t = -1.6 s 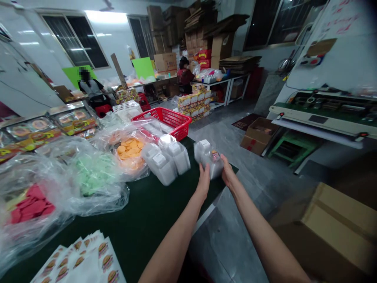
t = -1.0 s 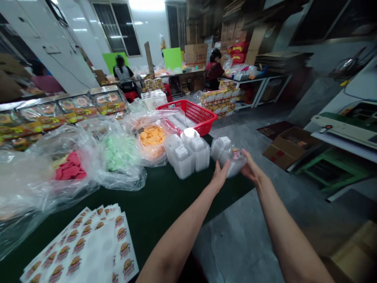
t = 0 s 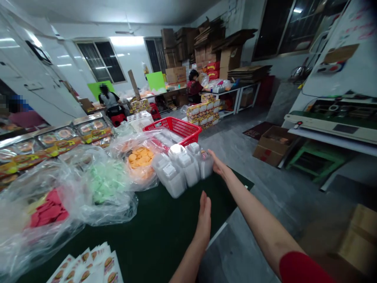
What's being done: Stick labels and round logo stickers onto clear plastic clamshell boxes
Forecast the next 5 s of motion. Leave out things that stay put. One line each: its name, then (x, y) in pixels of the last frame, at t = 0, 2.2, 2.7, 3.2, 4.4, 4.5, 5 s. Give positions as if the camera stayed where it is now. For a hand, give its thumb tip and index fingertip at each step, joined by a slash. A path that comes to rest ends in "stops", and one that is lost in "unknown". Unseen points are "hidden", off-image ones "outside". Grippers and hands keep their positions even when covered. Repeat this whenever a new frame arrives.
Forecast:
stack of clear clamshell boxes with white labels: (170, 175) (158, 230) (149, 242) stops
mostly used logo sticker sheet: (93, 274) (93, 274) (93, 274) (93, 274) outside outside outside
left hand: (206, 193)/(202, 187) (135, 265)/(148, 242) outside/(141, 258) outside outside outside outside
right hand: (209, 150)/(203, 155) (171, 224)/(167, 214) (168, 233)/(162, 224) (178, 282)/(178, 274) outside outside outside

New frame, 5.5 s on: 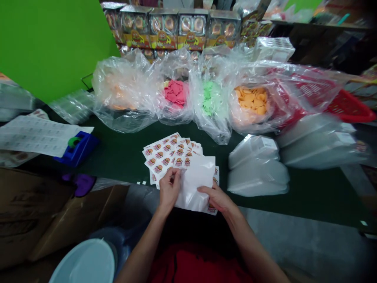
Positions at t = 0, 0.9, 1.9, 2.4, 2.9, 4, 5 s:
mostly used logo sticker sheet: (196, 184) (199, 181) (199, 181) (199, 181) (199, 181) (199, 181) (196, 176)
clear clamshell box: hidden (261, 155) (261, 155) (261, 155) (262, 157) (293, 193) (283, 192)
round burger logo sticker: (178, 171) (202, 178) (294, 165) (286, 164) (286, 170) (302, 203) (285, 199)
left hand: (180, 172)/(182, 174) (201, 187)/(202, 179) (310, 158)/(299, 139) (300, 160)/(291, 139) (285, 163)/(287, 138) (195, 162)/(191, 157) (188, 193)/(196, 184)
right hand: (197, 186)/(195, 178) (205, 178)/(205, 181) (312, 213)/(293, 203) (321, 205)/(307, 197) (289, 185)/(286, 174) (288, 199)/(305, 192) (198, 169)/(202, 159)

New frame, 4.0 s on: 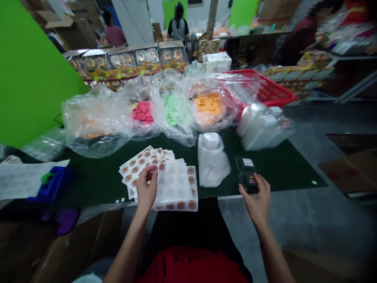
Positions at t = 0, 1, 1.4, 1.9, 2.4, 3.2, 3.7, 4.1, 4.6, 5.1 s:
mostly used logo sticker sheet: (173, 184) (170, 183) (173, 195) (176, 200) (178, 201) (168, 194) stops
clear clamshell box: (247, 175) (239, 175) stops
round burger logo sticker: (252, 181) (242, 181) stops
round burger logo sticker: hidden hidden hidden (167, 184) (166, 187) (150, 176) (168, 177) (167, 183) (215, 154) (215, 155)
left hand: (157, 171)/(155, 167) (160, 201)/(163, 190) (158, 191)/(161, 184) (165, 193)/(169, 188) (167, 196)/(168, 191) (147, 175)/(149, 179) (166, 184)/(167, 181) (167, 179)/(168, 180) (214, 148)/(212, 148) (221, 150)/(214, 135)
right hand: (241, 181)/(252, 171) (162, 176)/(168, 166) (171, 188)/(172, 182) (172, 192)/(174, 185) (173, 195)/(174, 189) (167, 174)/(177, 159) (168, 176)/(169, 178) (172, 186)/(169, 183) (215, 190)/(209, 186) (223, 187)/(216, 184)

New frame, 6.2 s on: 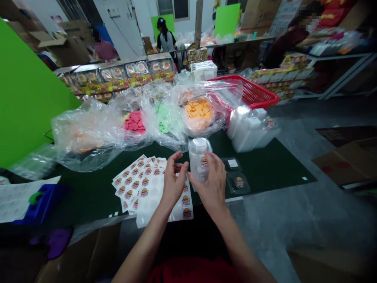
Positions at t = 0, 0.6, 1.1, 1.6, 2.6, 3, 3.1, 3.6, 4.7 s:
mostly used logo sticker sheet: (158, 201) (158, 201) (158, 201) (165, 199) (179, 224) (181, 230) (182, 233) (178, 224) (156, 221)
clear clamshell box: (202, 156) (241, 156) (232, 173) (236, 178) stops
round burger logo sticker: (204, 162) (223, 174) (236, 181) (239, 184) stops
left hand: (187, 162)/(182, 153) (180, 171)/(179, 165) (170, 180)/(169, 177) (146, 202)/(146, 195) (156, 240)/(165, 222) (160, 229)/(162, 216) (164, 224)/(162, 215) (163, 218)/(159, 211) (163, 212)/(160, 197)
right hand: (192, 170)/(205, 152) (236, 166)/(246, 153) (230, 184)/(236, 173) (178, 211)/(174, 202) (186, 192)/(166, 210) unknown

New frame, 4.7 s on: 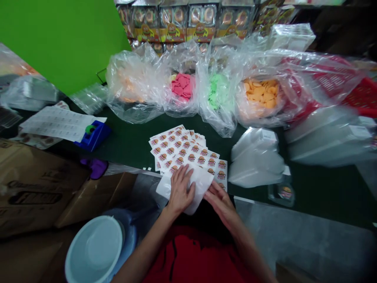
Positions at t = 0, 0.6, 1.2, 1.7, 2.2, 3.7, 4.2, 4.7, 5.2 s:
mostly used logo sticker sheet: (187, 189) (190, 196) (195, 196) (196, 197) (196, 191) (194, 182) stops
round burger logo sticker: hidden hidden (201, 168) (203, 169) (193, 160) (243, 152) (292, 152) (278, 153) (283, 162)
left hand: (194, 183)/(194, 169) (195, 176)/(200, 171) (199, 172)/(201, 170) (201, 172)/(202, 169) (194, 162)/(194, 163) (244, 150)/(241, 152) (307, 147)/(288, 124) (291, 150)/(278, 125) (281, 152)/(287, 123)
right hand: (206, 191)/(205, 178) (205, 183)/(206, 184) (201, 174)/(199, 175) (203, 171)/(200, 173) (204, 170)/(201, 173) (242, 187)/(237, 170) (276, 200)/(263, 191) (278, 199)/(265, 192) (281, 170)/(287, 152)

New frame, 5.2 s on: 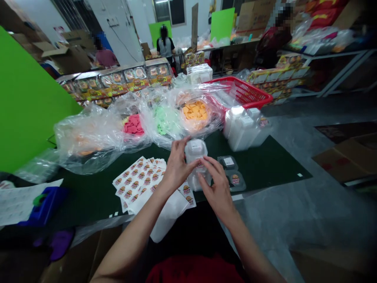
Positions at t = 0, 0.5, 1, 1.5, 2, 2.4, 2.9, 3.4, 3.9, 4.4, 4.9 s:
mostly used logo sticker sheet: (165, 210) (165, 210) (165, 210) (165, 210) (164, 208) (167, 207) (166, 211) (162, 199) stops
clear clamshell box: (198, 159) (201, 156) (242, 151) (230, 170) (231, 174) stops
round burger logo sticker: (201, 165) (202, 161) (220, 171) (234, 178) stops
round burger logo sticker: hidden hidden hidden hidden hidden hidden (155, 191) (143, 187) (160, 187) (163, 190) (172, 183)
left hand: (198, 159)/(192, 138) (174, 170)/(171, 163) (171, 173)/(171, 169) (162, 182)/(162, 180) (151, 199)/(153, 195) (154, 199)/(153, 193) (154, 196)/(157, 192) (137, 188)/(142, 190) (159, 198)/(158, 189) (160, 190)/(163, 191) (167, 182)/(169, 185)
right hand: (200, 172)/(198, 158) (195, 167)/(202, 147) (232, 162)/(242, 149) (229, 179)/(231, 171) (169, 199)/(169, 180) (155, 200)/(159, 199) (156, 198)/(159, 197) (162, 182)/(161, 173) (157, 189)/(158, 190) (166, 196)/(163, 199) (175, 199)/(170, 188)

